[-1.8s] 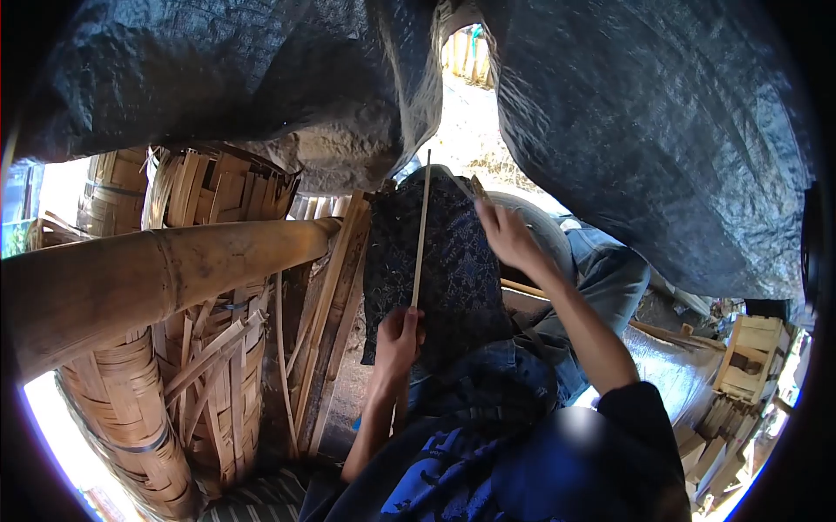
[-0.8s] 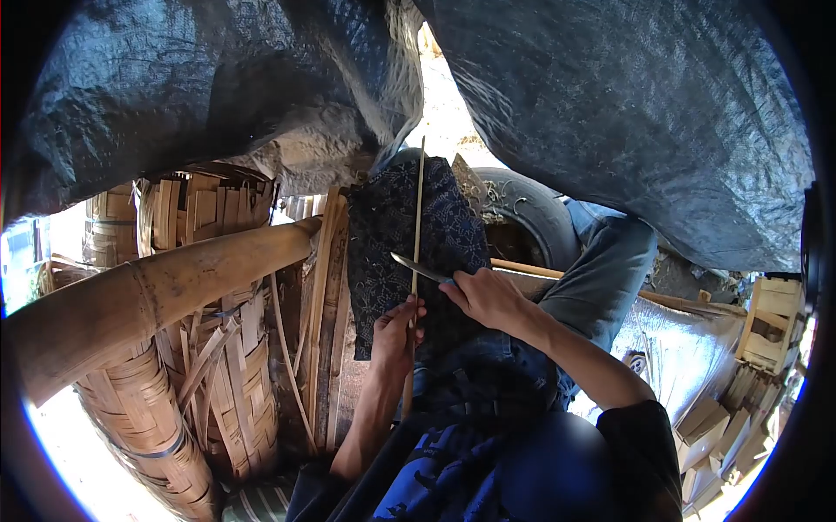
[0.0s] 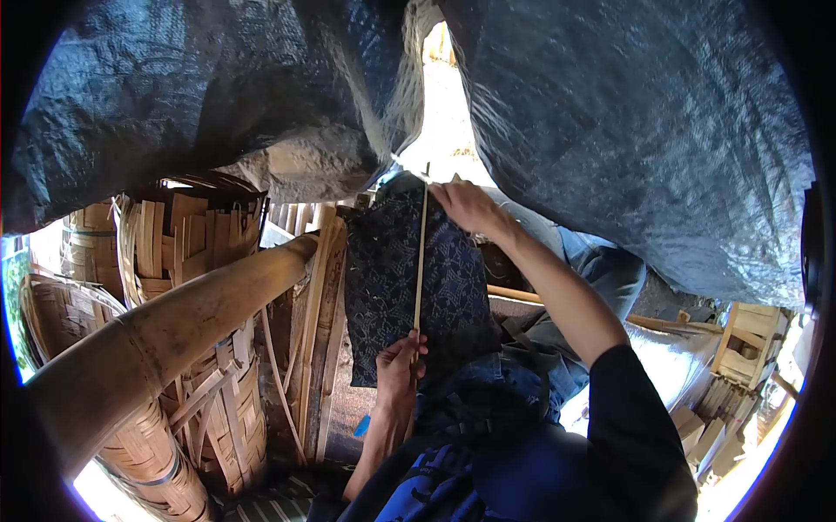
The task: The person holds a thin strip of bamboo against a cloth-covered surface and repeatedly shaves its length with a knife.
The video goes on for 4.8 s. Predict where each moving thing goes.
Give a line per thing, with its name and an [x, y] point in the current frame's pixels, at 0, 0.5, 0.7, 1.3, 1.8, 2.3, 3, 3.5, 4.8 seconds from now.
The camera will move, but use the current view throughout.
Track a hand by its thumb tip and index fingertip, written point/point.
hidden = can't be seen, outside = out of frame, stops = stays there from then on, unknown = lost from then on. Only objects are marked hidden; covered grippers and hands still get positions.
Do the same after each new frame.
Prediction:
knife with blue handle: [426, 180] [464, 253] [479, 270] [437, 303] [437, 242] [450, 165] [445, 214] [456, 247] [440, 288]
left hand: [411, 333]/[423, 337] [399, 326]/[410, 322] [399, 320]/[420, 319] [414, 319]/[421, 313] [418, 321]/[426, 313] [413, 316]/[419, 309] [425, 316]/[430, 313] [415, 310]/[422, 305] [422, 312]/[428, 310]
right hand: [432, 189]/[449, 201] [478, 264]/[482, 268] [490, 291]/[496, 286] [447, 312]/[466, 315] [442, 260]/[464, 270] [448, 167]/[456, 187] [452, 223]/[467, 239] [467, 259]/[476, 263] [447, 299]/[467, 301]

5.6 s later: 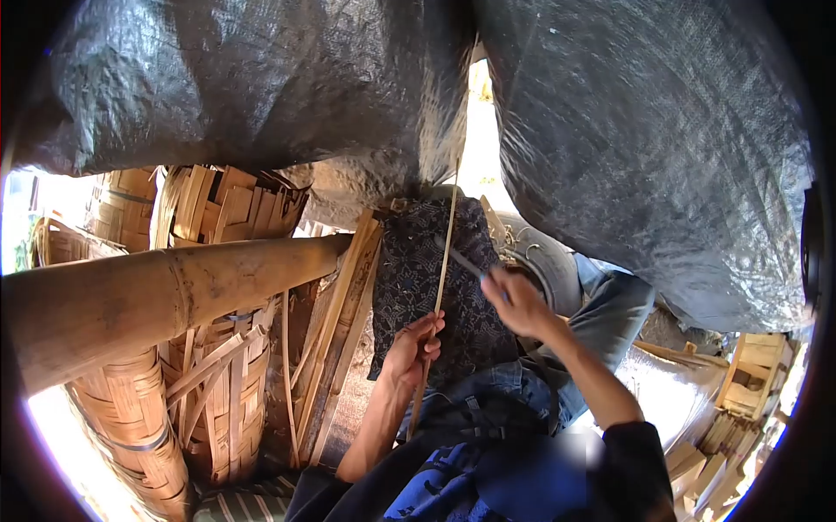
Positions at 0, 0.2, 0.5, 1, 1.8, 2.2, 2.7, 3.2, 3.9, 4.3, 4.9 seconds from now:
thin bamboo strip: [441, 284] [442, 296] [442, 296] [453, 293] [449, 295] [447, 296] [441, 299] [445, 295] [440, 289] [432, 294] [420, 297]
knife with blue handle: [475, 270] [461, 309] [468, 240] [504, 248] [484, 198] [477, 260] [466, 260] [501, 217] [486, 228] [470, 240] [459, 286]
right hand: [481, 275]/[492, 285] [467, 320]/[486, 319] [473, 251]/[488, 259] [508, 257]/[515, 251] [492, 207]/[497, 219] [490, 263]/[497, 274] [482, 259]/[491, 270] [489, 235]/[493, 246] [497, 230]/[501, 245] [478, 256]/[488, 269] [473, 281]/[484, 289]

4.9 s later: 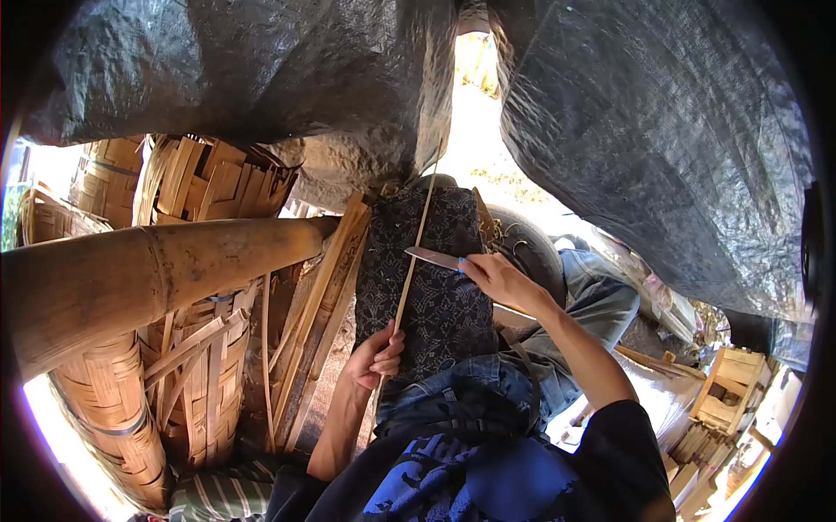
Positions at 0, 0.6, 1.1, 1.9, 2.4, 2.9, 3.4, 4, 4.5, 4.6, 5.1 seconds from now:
thin bamboo strip: [409, 274] [408, 280] [419, 300] [423, 285] [422, 289] [424, 287] [404, 276] [377, 281] [355, 288] [344, 283] [392, 300]
knife with blue handle: [449, 262] [452, 230] [443, 304] [441, 293] [439, 300] [440, 306] [490, 200] [488, 218] [429, 189] [411, 273] [468, 182]
left hand: [387, 321]/[390, 340] [385, 323]/[388, 344] [399, 339]/[401, 361] [406, 338]/[418, 362] [407, 333]/[418, 356] [408, 334]/[418, 359] [388, 339]/[402, 363] [364, 346]/[382, 372] [346, 363]/[366, 388] [339, 370]/[359, 395] [378, 345]/[396, 359]
right hand: [464, 257]/[474, 267] [460, 243]/[471, 254] [450, 311]/[467, 312] [449, 305]/[470, 309] [445, 306]/[466, 312] [444, 316]/[464, 320] [490, 211]/[495, 221] [485, 235]/[488, 246] [444, 208]/[451, 217] [433, 271]/[442, 272] [471, 194]/[471, 206]

